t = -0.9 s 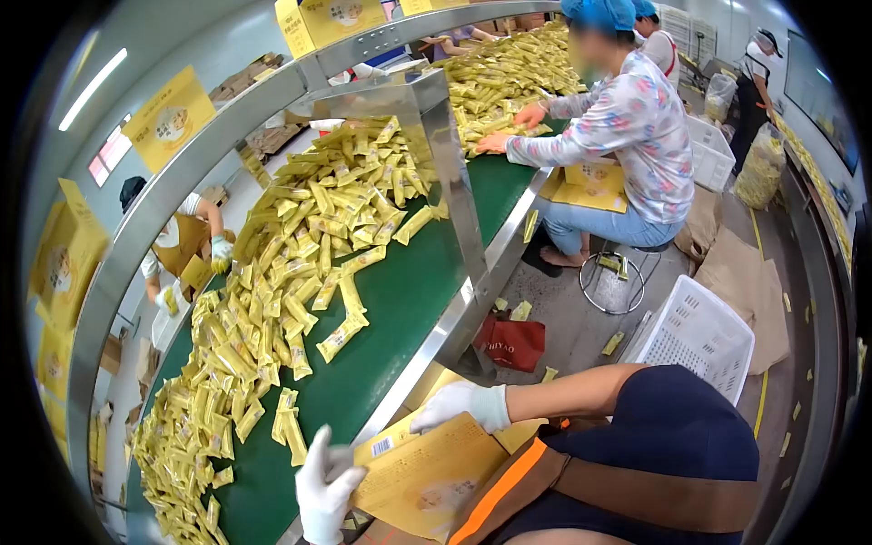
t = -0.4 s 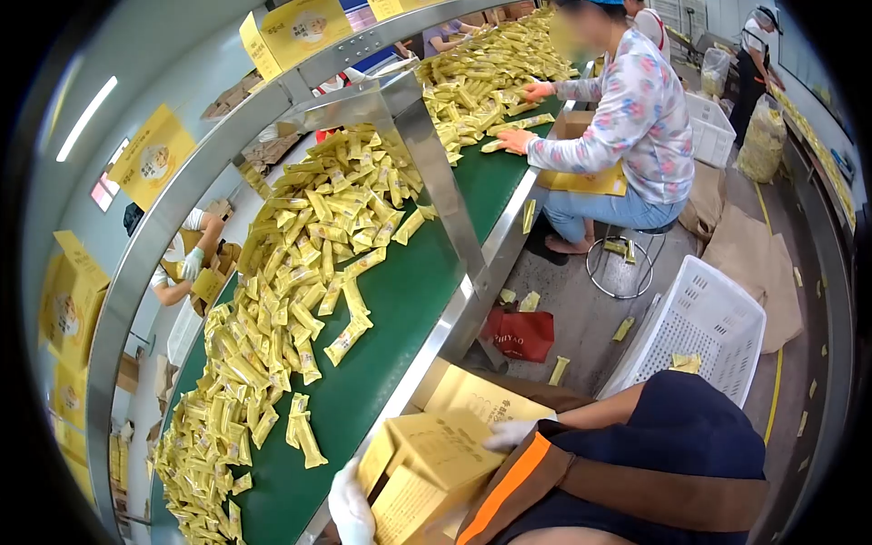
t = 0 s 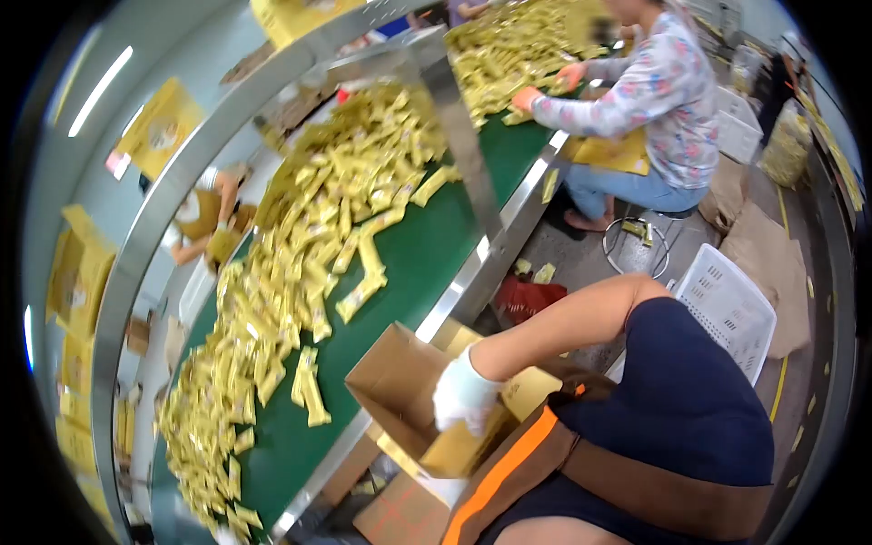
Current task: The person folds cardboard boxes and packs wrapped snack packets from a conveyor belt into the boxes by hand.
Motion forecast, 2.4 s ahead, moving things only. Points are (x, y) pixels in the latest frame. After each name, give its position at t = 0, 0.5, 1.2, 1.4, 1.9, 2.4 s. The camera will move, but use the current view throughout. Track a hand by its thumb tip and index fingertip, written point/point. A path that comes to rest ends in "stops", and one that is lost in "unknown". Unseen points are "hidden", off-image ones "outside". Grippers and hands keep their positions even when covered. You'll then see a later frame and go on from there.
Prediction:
bunch of yellow snack packets: hidden hidden hidden hidden (284, 300) (292, 331)
left hand: (415, 459)/(405, 445) (427, 436)/(395, 404) (412, 440)/(385, 420) (421, 438)/(401, 416) (270, 410)/(253, 417) (290, 352)/(273, 348)
right hand: (478, 434)/(459, 427) (450, 403)/(426, 382) (468, 400)/(436, 373) (474, 405)/(442, 378) (275, 254)/(281, 243) (307, 330)/(297, 316)

